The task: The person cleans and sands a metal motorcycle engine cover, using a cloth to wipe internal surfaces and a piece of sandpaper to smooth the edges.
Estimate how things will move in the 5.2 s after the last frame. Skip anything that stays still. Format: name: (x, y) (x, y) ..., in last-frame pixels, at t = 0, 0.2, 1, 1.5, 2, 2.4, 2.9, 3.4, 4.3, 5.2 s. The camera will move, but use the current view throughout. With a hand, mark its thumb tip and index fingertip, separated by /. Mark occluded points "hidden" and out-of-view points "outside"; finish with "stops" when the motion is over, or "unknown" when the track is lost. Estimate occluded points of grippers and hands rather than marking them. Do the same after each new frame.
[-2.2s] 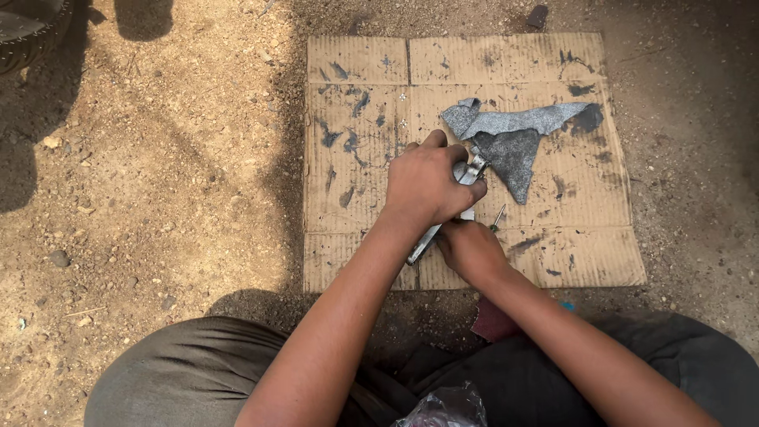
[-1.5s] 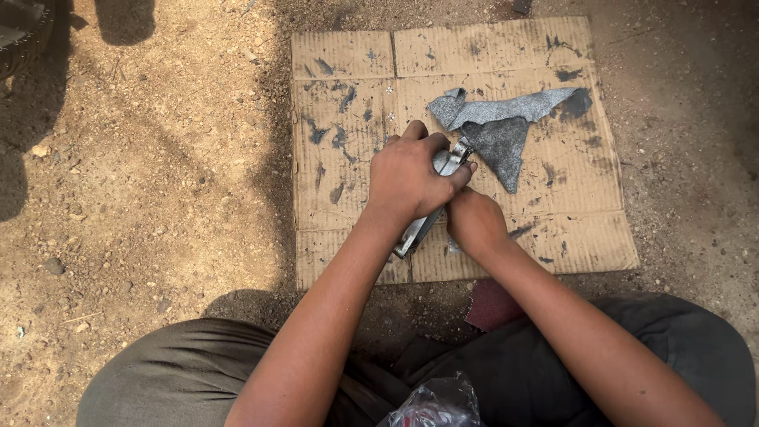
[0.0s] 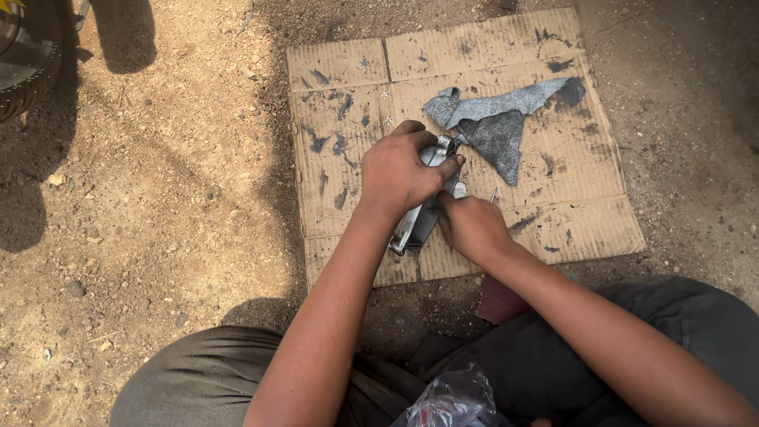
metal engine cover: (425, 197) (427, 195) (430, 191) (426, 192) (425, 189) (422, 191) (408, 176) (426, 166) (414, 180) (405, 179)
grey cloth rag: (495, 119) (495, 119) (495, 119) (495, 119) (495, 119) (495, 119) (495, 119) (495, 119) (497, 109) (463, 159)
small dark maroon sandpaper piece: hidden hidden hidden hidden (438, 202) (420, 230) (525, 150) (507, 165) (478, 191) (478, 191)
left hand: (455, 166)/(434, 147) (457, 160)/(434, 142) (457, 155)/(435, 139) (450, 156)/(427, 150) (450, 152)/(422, 144) (450, 154)/(422, 145) (391, 138)/(391, 133) (370, 150)/(396, 115) (378, 153)/(402, 127) (381, 145)/(383, 122)
right hand: (441, 216)/(443, 210) (446, 221)/(441, 207) (450, 215)/(453, 215) (450, 208)/(442, 201) (440, 216)/(442, 212) (429, 236)/(426, 229) (502, 142)/(514, 155) (491, 143)/(488, 152) (508, 116)/(503, 84) (429, 202)/(406, 184)

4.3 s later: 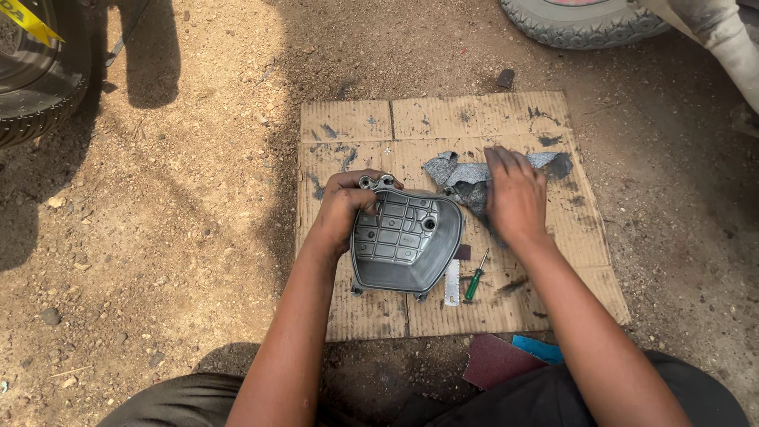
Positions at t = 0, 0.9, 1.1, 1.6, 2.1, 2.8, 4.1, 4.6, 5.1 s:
grey cloth rag: (486, 177) (452, 222) (448, 225) (442, 228) (443, 231) (446, 230) (446, 228) (447, 234) (447, 236)
left hand: (371, 209)/(396, 187) (375, 201)/(378, 178) (374, 201)/(377, 179) (379, 202)/(386, 185) (390, 206)/(397, 190) stops
right hand: (497, 182)/(492, 153) (418, 258)/(396, 238) (412, 252)/(395, 242) (417, 251)/(403, 238) (416, 245)/(404, 237) (413, 252)/(409, 239) (401, 255)/(407, 255) (403, 261)/(404, 255) (426, 254)/(415, 243)

